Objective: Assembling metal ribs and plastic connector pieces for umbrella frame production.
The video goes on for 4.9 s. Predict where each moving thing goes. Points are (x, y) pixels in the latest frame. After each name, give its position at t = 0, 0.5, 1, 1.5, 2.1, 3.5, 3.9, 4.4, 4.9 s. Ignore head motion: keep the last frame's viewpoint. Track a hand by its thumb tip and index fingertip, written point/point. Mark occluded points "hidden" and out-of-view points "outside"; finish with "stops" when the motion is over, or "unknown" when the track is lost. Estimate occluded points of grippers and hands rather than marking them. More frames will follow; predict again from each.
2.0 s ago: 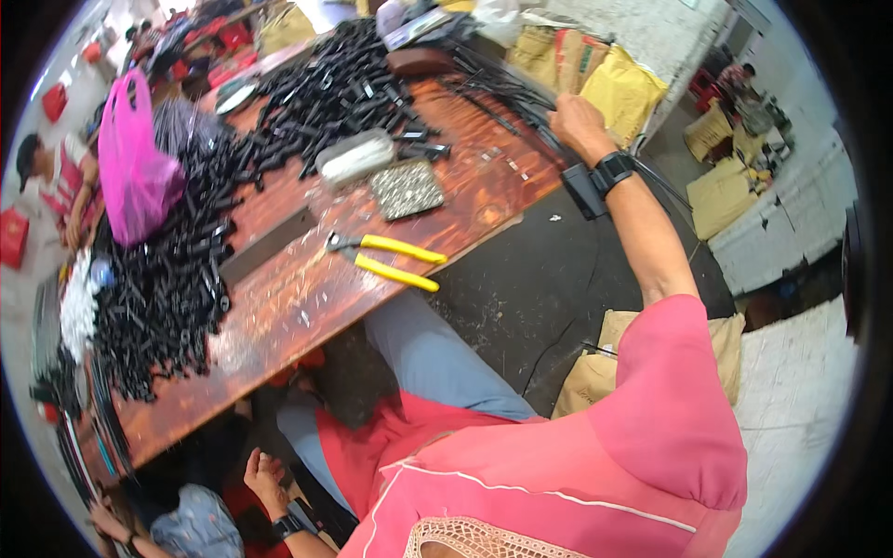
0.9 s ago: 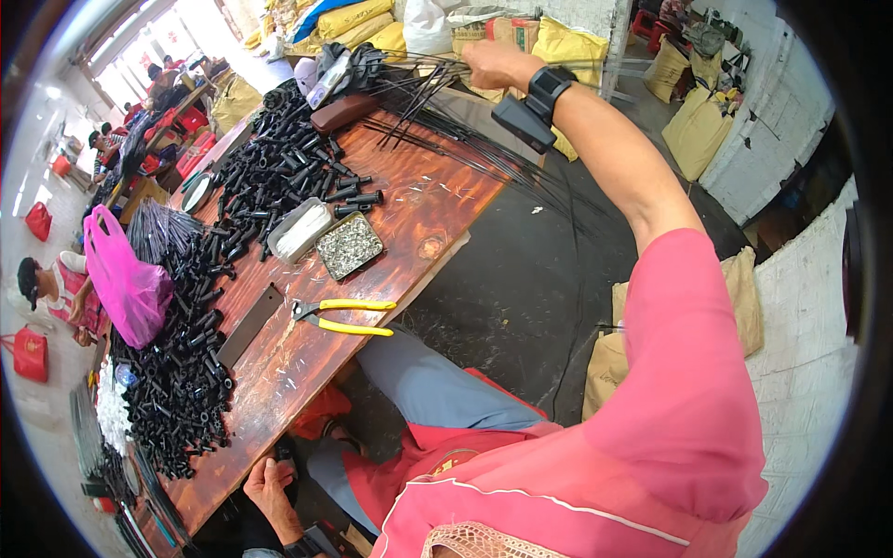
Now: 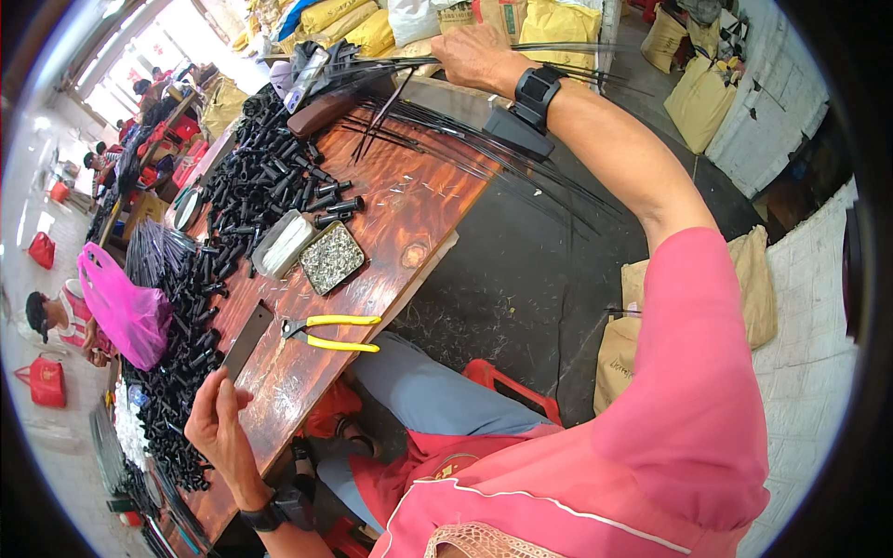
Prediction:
bundle of black umbrella ribs: (440, 60) (354, 5) (236, 122) (153, 367) (187, 431) (246, 398) (309, 418) (295, 407) (285, 400)
left hand: (224, 385)/(223, 373) (252, 342)/(253, 330) (212, 430)/(213, 415) (222, 437)/(233, 407) (159, 419)/(148, 366) (224, 397)/(242, 361) (301, 452)/(297, 426) (219, 420)/(198, 373) (188, 392)/(196, 370)
right hand: (451, 53)/(451, 51) outside (266, 144)/(291, 132) (212, 359)/(215, 337) (263, 472)/(266, 453) (316, 441)/(314, 435) (358, 436)/(356, 431) (373, 424)/(371, 421) (380, 423)/(374, 417)

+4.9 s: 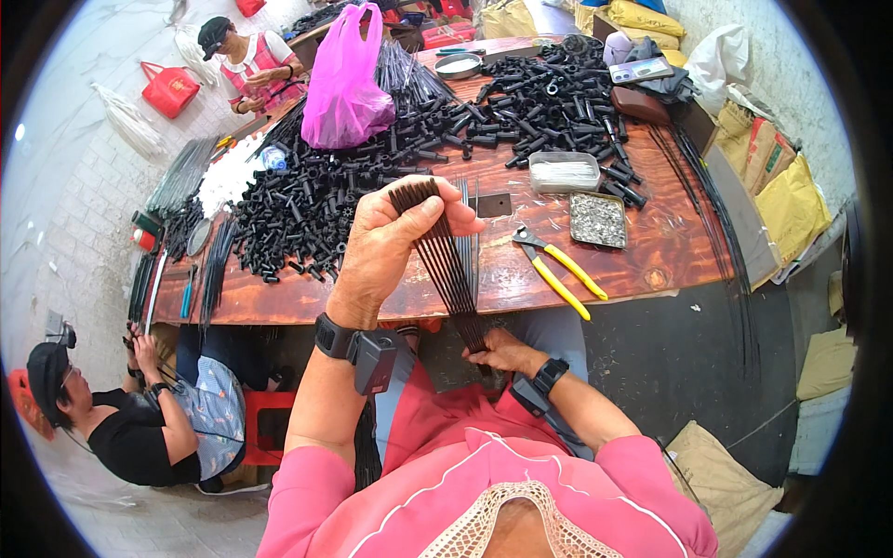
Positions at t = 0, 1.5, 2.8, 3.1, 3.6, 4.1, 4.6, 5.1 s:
left hand: (434, 201)/(455, 191) (437, 216)/(457, 212) (442, 215)/(464, 211) (453, 217)/(472, 212) (466, 227)/(487, 212) (469, 233)/(486, 211) (464, 223)/(481, 215) (468, 223)/(481, 216)
right hand: (472, 363)/(470, 354) (568, 164)/(564, 163) (524, 213)/(481, 204) (519, 197)/(486, 196) (504, 197)/(475, 196) (506, 195)/(473, 190) (500, 194)/(471, 187) (497, 198)/(471, 188)

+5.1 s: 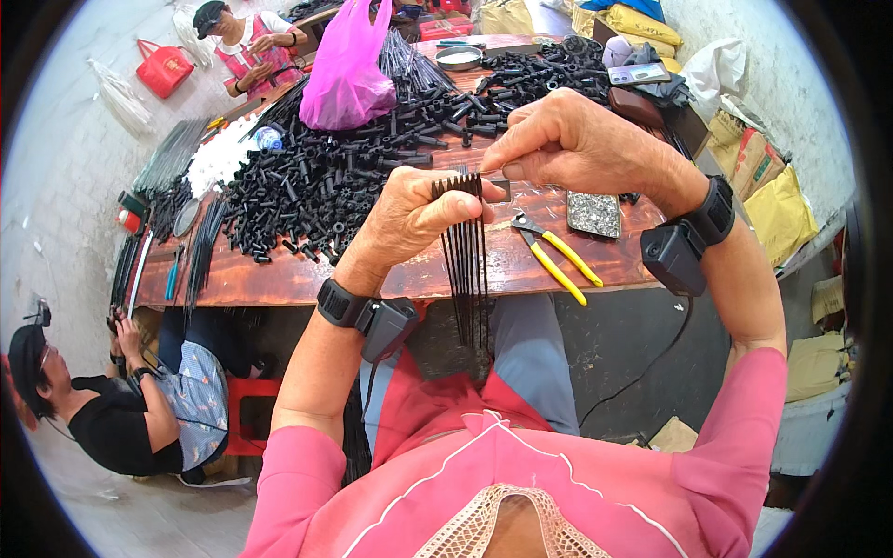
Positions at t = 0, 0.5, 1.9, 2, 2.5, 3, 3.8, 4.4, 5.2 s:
bundle of black umbrella ribs: (465, 265) (467, 263) (452, 338) (450, 341) (459, 300) hidden hidden hidden (459, 313)
thin silver wire: (480, 174) (471, 176) (416, 443) (415, 439) (401, 312) hidden hidden hidden (399, 390)
left hand: (483, 200)/(494, 196) (489, 208)/(501, 199) (481, 245)/(474, 199) stops
right hand: (514, 177)/(489, 166) (496, 171)/(447, 129) (452, 344)/(456, 335) (456, 343)/(458, 324) (575, 160)/(573, 159) (545, 162)/(542, 165) (510, 188)/(483, 169) (517, 167)/(490, 159) (506, 166)/(488, 162)

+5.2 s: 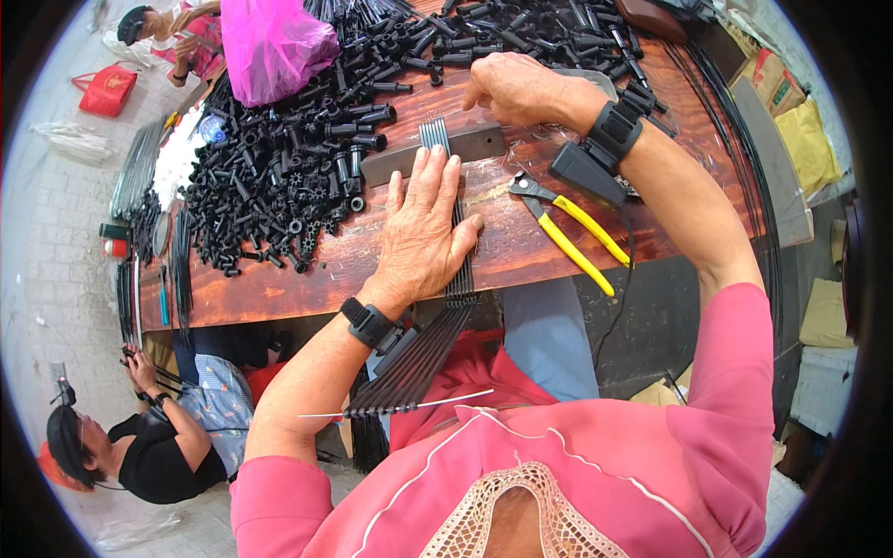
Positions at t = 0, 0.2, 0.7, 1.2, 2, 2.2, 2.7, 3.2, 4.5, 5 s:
thin silver wire: (396, 409) (395, 400) (409, 385) (407, 392) (409, 396) (408, 398) (406, 403) (405, 408) (417, 383) hidden
thin silver wire: (458, 113) (454, 113) (454, 116) (451, 112) (448, 117) (446, 117) (444, 119) (436, 122) (429, 125) hidden
right hand: (493, 102)/(469, 100) (491, 102)/(464, 99) (489, 112)/(468, 106) (486, 103)/(461, 101) (478, 108)/(461, 105) (476, 114)/(459, 110) (472, 111)/(458, 108) (469, 116)/(458, 113) (591, 79)/(590, 81) (499, 113)/(477, 105)

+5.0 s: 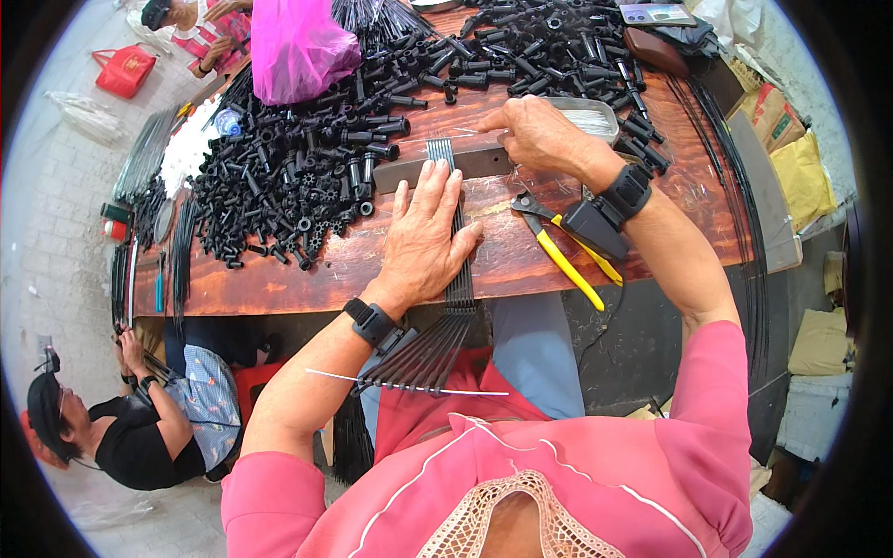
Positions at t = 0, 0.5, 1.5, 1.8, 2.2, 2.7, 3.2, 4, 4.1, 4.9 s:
bundle of black umbrella ribs: hidden hidden hidden hidden (464, 313) hidden hidden (443, 272) (441, 279) (458, 276)
thin silver wire: hidden hidden hidden hidden (436, 392) hidden hidden (438, 262) (433, 264) (436, 248)
thin silver wire: (470, 130) (456, 132) (453, 131) (453, 134) (448, 133) (447, 134) (440, 133) hidden hidden hidden
right hand: (506, 134)/(486, 126) (497, 135)/(470, 125) (499, 124)/(463, 121) (497, 127)/(462, 123) (493, 125)/(456, 122) (487, 126)/(453, 123) (468, 118)/(442, 109) (408, 469)/(407, 466) (386, 484)/(386, 482) (372, 506)/(374, 501)

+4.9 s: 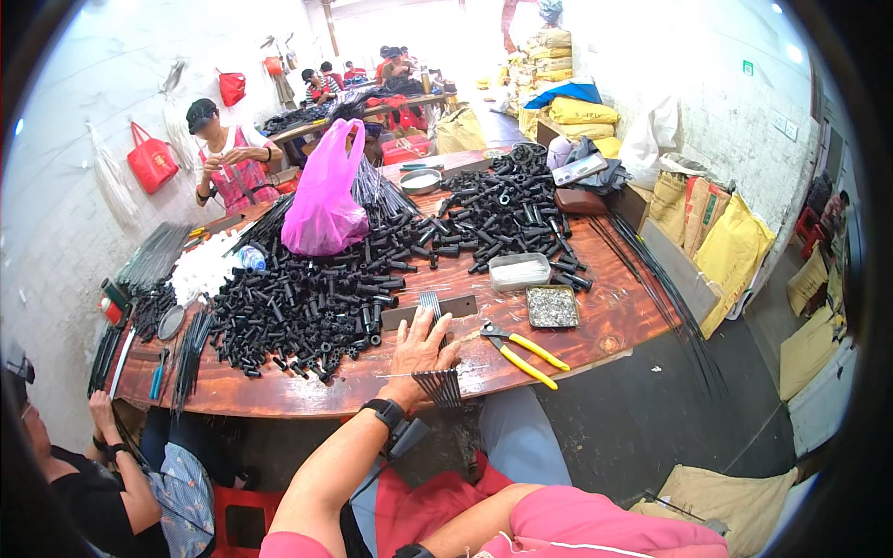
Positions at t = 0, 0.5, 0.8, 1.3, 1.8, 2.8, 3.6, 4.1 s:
bundle of black umbrella ribs: (444, 393) (447, 395) (449, 396) hidden hidden (446, 393) (444, 320) (443, 410)
thin silver wire: (426, 372) (431, 376) (434, 378) hidden hidden (434, 359) (416, 162) hidden
right hand: outside outside outside outside outside (438, 536)/(445, 535) (426, 356)/(435, 338) (377, 258)/(386, 269)

